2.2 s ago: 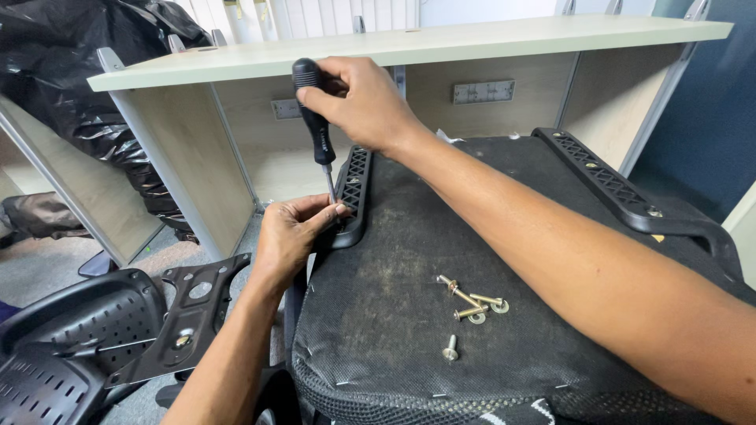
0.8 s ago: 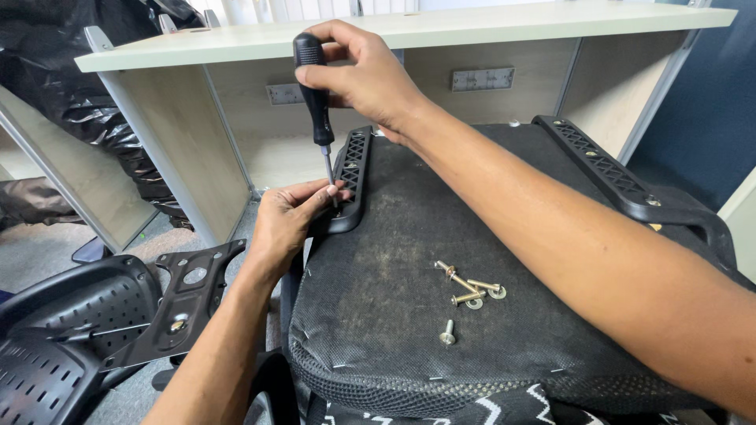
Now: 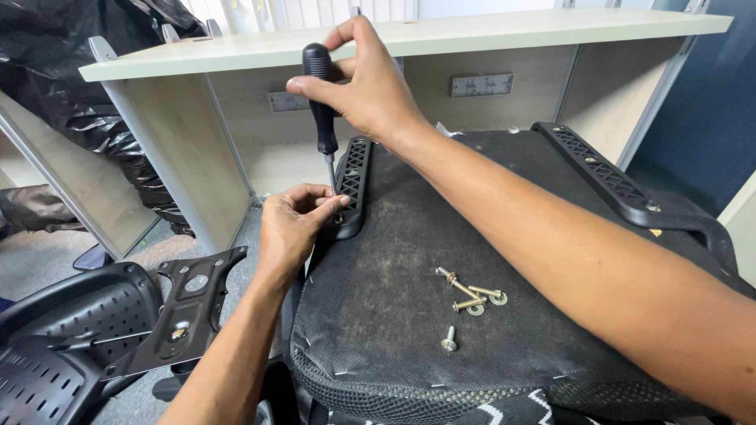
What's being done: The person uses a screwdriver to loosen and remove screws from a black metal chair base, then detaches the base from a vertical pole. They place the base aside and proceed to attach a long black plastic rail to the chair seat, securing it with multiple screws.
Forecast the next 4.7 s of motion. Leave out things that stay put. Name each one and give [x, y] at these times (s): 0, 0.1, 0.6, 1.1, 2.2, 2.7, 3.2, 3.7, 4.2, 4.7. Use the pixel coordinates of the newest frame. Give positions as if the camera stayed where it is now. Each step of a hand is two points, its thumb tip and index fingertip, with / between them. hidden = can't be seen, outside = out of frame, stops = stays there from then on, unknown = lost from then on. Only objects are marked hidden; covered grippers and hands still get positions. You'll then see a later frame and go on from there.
left hand: [344, 200]/[339, 197] [336, 194]/[341, 185] [338, 195]/[343, 192] [323, 147]/[335, 127] [344, 129]/[334, 123] [340, 144]/[343, 132] [339, 136]/[342, 125] [356, 149]/[343, 138] [360, 156]/[349, 148] [351, 154]/[337, 139]
right hand: [296, 85]/[328, 50] [299, 75]/[321, 52] [301, 86]/[322, 64] [315, 81]/[303, 60] [309, 72]/[318, 26] [320, 61]/[299, 49] [317, 80]/[308, 51] [307, 92]/[326, 56] [308, 99]/[302, 49] [313, 93]/[301, 42]

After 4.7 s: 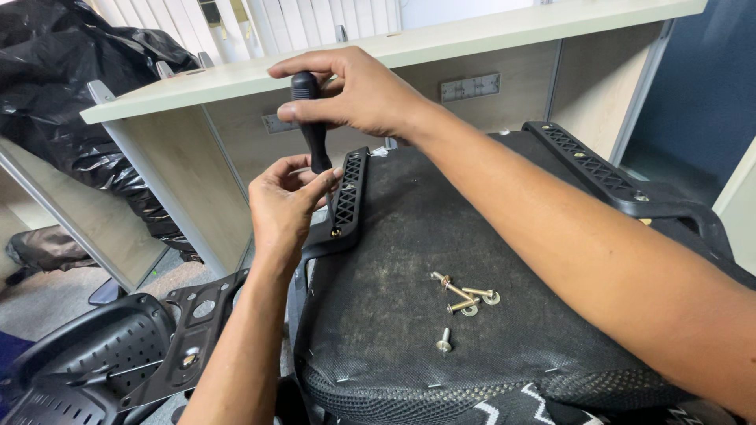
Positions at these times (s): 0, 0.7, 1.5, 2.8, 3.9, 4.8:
left hand: [336, 173]/[322, 160] [325, 160]/[324, 153] [327, 171]/[329, 159] [330, 187]/[337, 177] [336, 198]/[333, 192] [334, 202]/[335, 198]
right hand: [291, 121]/[275, 76] [297, 102]/[291, 73] [285, 107]/[284, 77] [312, 97]/[311, 72] [298, 119]/[313, 89] [301, 110]/[286, 84]

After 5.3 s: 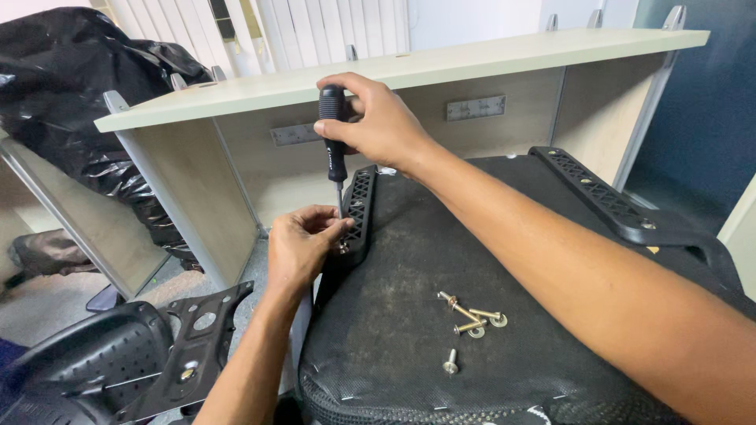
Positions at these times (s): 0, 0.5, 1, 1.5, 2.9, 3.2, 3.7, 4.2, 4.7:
left hand: [345, 224]/[341, 220] [346, 221]/[344, 217] [344, 222]/[346, 210] [342, 222]/[341, 222] [346, 248]/[330, 248] [346, 251]/[322, 249] [340, 248]/[333, 244] [339, 207]/[351, 211] [322, 168]/[316, 145]
right hand: [322, 131]/[323, 91] [313, 136]/[340, 102] [327, 126]/[322, 85] [320, 134]/[341, 100] [327, 123]/[341, 90] [326, 124]/[341, 92] [325, 129]/[315, 90] [323, 127]/[314, 85] [319, 118]/[302, 84]

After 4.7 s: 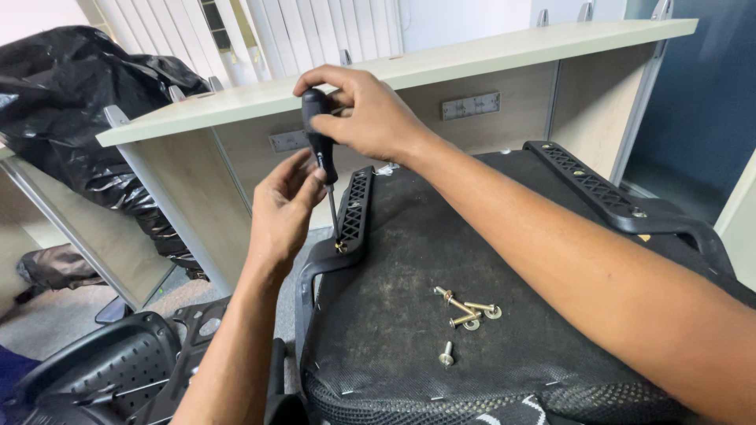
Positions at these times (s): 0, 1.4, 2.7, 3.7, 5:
black-handled screwdriver: [326, 169] [318, 175] [317, 172] [313, 172] [309, 176]
left hand: [318, 171]/[312, 150] [335, 162]/[318, 164] [327, 174]/[317, 159] [321, 188]/[314, 168] [334, 201]/[323, 212]
right hand: [313, 123]/[295, 91] [292, 129]/[304, 86] [294, 137]/[289, 92] [287, 141]/[285, 93] [286, 149]/[298, 109]

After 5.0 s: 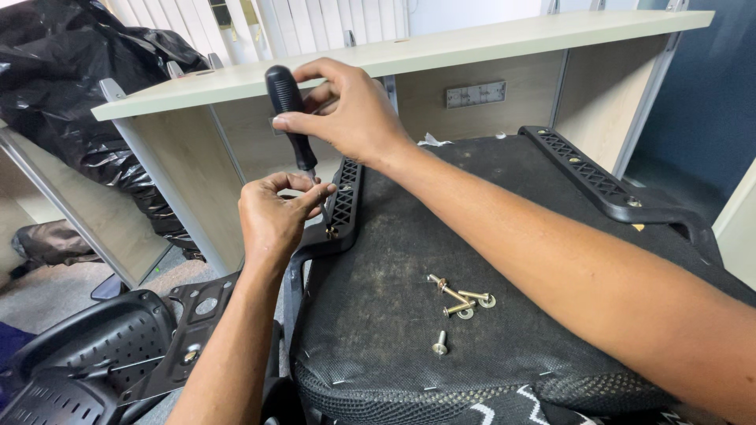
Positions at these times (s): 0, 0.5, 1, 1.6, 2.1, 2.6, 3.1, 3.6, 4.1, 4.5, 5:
left hand: [329, 182]/[317, 193] [331, 187]/[313, 201] [326, 192]/[329, 194] [325, 203]/[329, 208] [323, 202]/[328, 201] [325, 206]/[327, 201] [326, 213]/[329, 208] [327, 213]/[332, 204] [329, 216]/[328, 208] [329, 211]/[330, 199] [331, 214]/[323, 208]
right hand: [280, 125]/[293, 83] [278, 125]/[294, 87] [275, 150]/[297, 127] [280, 150]/[298, 124] [300, 162]/[300, 154] [296, 169]/[303, 144] [287, 175]/[295, 160] [301, 160]/[294, 146] [296, 162]/[311, 133] [303, 154]/[293, 136] [302, 160]/[320, 128]

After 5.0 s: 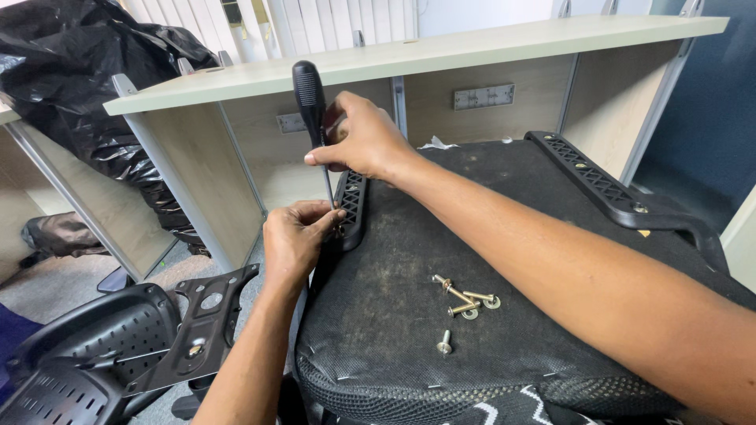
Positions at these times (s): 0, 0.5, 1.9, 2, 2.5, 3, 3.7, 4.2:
black-handled screwdriver: [320, 149] [323, 148] [316, 152] [314, 153] [301, 154] [318, 150] [315, 142] [324, 119]
left hand: [339, 213]/[332, 206] [340, 216]/[338, 211] [337, 212]/[331, 213] [341, 210]/[342, 206] [335, 213]/[332, 212] [335, 231]/[329, 231] [337, 221]/[324, 220] [333, 208]/[318, 205]
right hand: [313, 159]/[331, 128] [320, 150]/[317, 134] [311, 157]/[306, 140] [312, 159]/[301, 142] [297, 171]/[307, 155] [316, 154]/[314, 150] [313, 150]/[310, 143] [324, 126]/[320, 121]

